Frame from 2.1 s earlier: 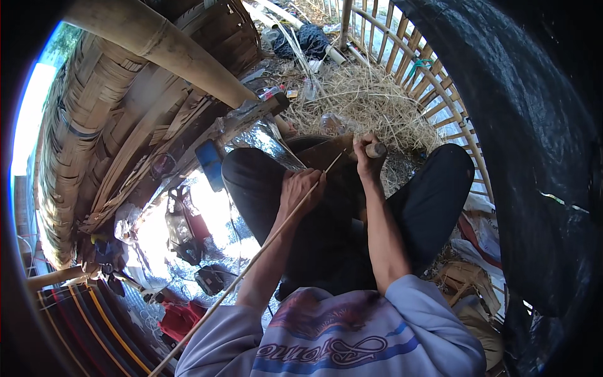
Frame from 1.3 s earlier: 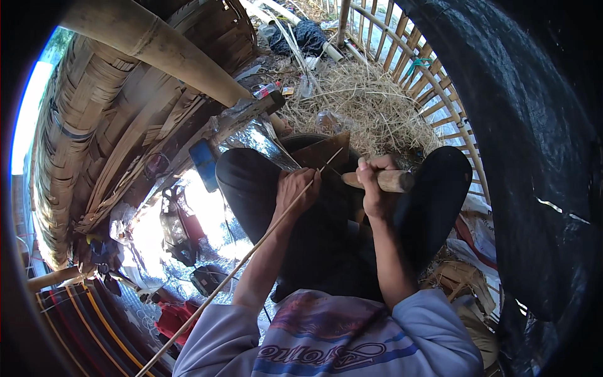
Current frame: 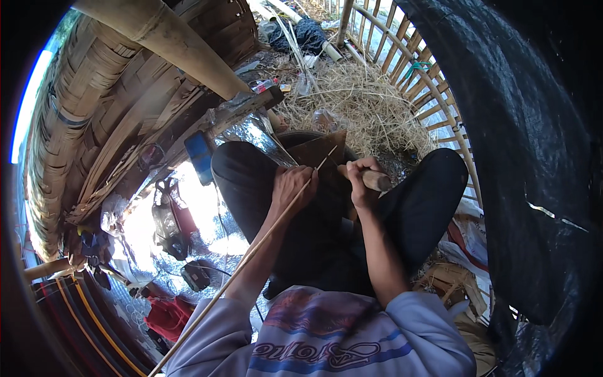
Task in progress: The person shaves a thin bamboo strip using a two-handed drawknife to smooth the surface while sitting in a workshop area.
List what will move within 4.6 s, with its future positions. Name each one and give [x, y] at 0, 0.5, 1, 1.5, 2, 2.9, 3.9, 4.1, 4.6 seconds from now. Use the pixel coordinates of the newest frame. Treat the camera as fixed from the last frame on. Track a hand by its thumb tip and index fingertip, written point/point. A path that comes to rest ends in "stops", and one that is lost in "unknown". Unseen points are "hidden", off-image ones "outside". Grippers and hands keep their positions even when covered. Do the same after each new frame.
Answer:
thin bamboo strip: [270, 229] [269, 232] [250, 249] [281, 237] [260, 230] [272, 239] [232, 237] [213, 234] [212, 230]
curved knife with long wooden handle: [363, 175] [361, 178] [356, 183] [331, 185] [352, 153] [319, 197] [393, 222] [411, 227] [371, 260]
left hand: [315, 171]/[310, 178] [317, 174]/[309, 181] [291, 207]/[279, 221] [323, 178]/[312, 187] [289, 194]/[278, 213] [276, 224]/[264, 243] [242, 223]/[248, 221] [253, 204]/[253, 215] [254, 197]/[259, 208]
right hand: [350, 163]/[357, 169] [356, 167]/[361, 172] [355, 168]/[360, 175] [322, 190]/[323, 169] [340, 159]/[344, 151] [306, 202]/[307, 190] [445, 227]/[443, 218] [506, 256]/[493, 245] [452, 294]/[456, 270]

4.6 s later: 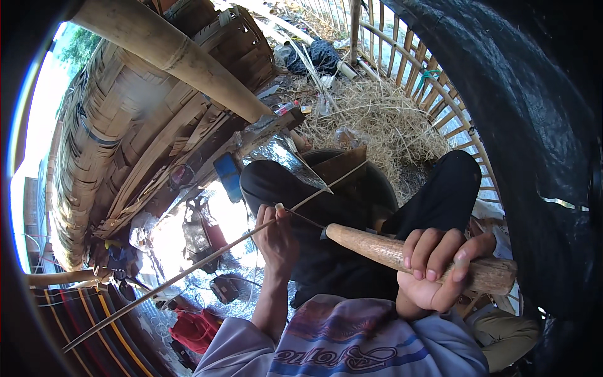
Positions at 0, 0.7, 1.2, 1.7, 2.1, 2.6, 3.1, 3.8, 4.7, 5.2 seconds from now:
thin bamboo strip: [241, 238] [240, 241] [223, 234] [181, 48] outside [437, 163] [414, 216] [404, 183] [361, 178] [338, 185]
curved knife with long wooden handle: [382, 250] [361, 257] [372, 221] [375, 224] [370, 243] [480, 303] [487, 186] [440, 170] [356, 232] [355, 249]
left hand: [280, 207]/[284, 218] [276, 208]/[281, 222] [243, 203]/[255, 215] [207, 48]/[212, 60] [327, 55]/[321, 59] [388, 150]/[387, 143] [423, 220]/[409, 191] [421, 274]/[421, 265] [365, 256]/[367, 251] [319, 175]/[327, 162]
right hand: [459, 276]/[463, 255] [395, 316]/[420, 296] [377, 230]/[398, 226] [350, 214]/[366, 219] [345, 232]/[362, 237] unknown

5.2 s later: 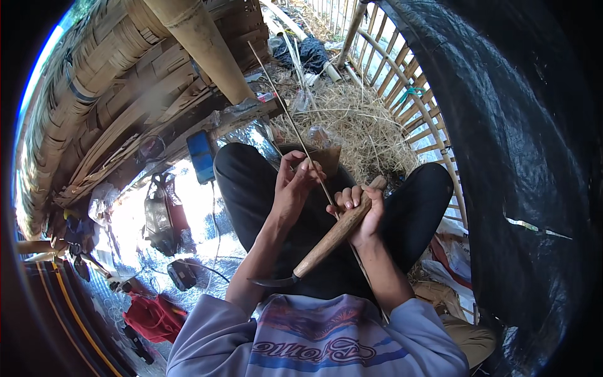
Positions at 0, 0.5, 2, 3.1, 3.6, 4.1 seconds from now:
thin bamboo strip: [318, 177] [324, 178] [316, 185] [324, 189] [323, 191] [332, 191]
curved knife with long wooden handle: [327, 243] [382, 210] [352, 216] [372, 214] [366, 212] [371, 211]
left hand: [301, 164]/[310, 153] [328, 185]/[335, 183] [316, 182]/[322, 184] [336, 195]/[338, 195] [336, 198]/[338, 200] [343, 203]/[345, 204]
right hand: [367, 187]/[360, 205] [456, 219]/[429, 185] [372, 258]/[371, 227] [401, 246]/[392, 219] [394, 244]/[385, 217] [398, 240]/[392, 212]

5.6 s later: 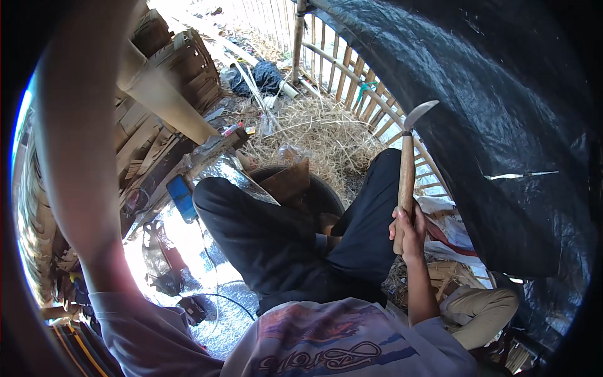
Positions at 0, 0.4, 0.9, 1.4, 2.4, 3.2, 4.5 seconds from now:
thin bamboo strip: hidden [377, 196] [384, 190] [378, 183] [380, 181] [387, 188] [380, 193]
curved knife with long wooden handle: [407, 174] [407, 227] [391, 243] [397, 236] [390, 236] [395, 223] [394, 232]
left hand: outside [357, 215]/[360, 214] [374, 201]/[369, 203] [371, 197]/[368, 197] [366, 202]/[365, 197] [348, 236]/[345, 236] [339, 244]/[333, 241]
right hand: [399, 212]/[398, 200] [390, 259]/[405, 247] [379, 279]/[399, 259] [398, 279]/[412, 249] [383, 279]/[400, 251] [383, 263]/[403, 239] [381, 274]/[401, 249]

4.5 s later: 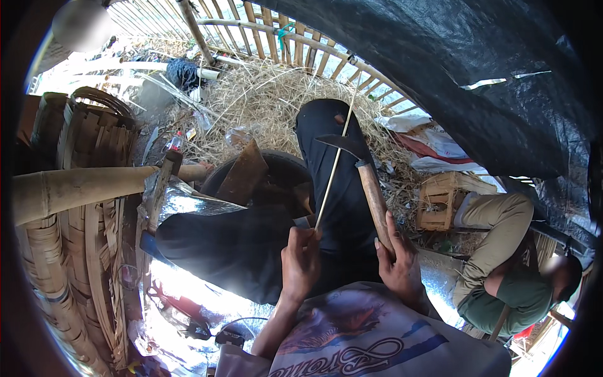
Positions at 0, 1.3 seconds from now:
thin bamboo strip: [338, 155] [219, 187]
curved knife with long wooden handle: [373, 194] [357, 93]
left hand: [317, 235]/[310, 234] [227, 266]/[225, 269]
right hand: [378, 246]/[389, 213] [350, 141]/[360, 106]

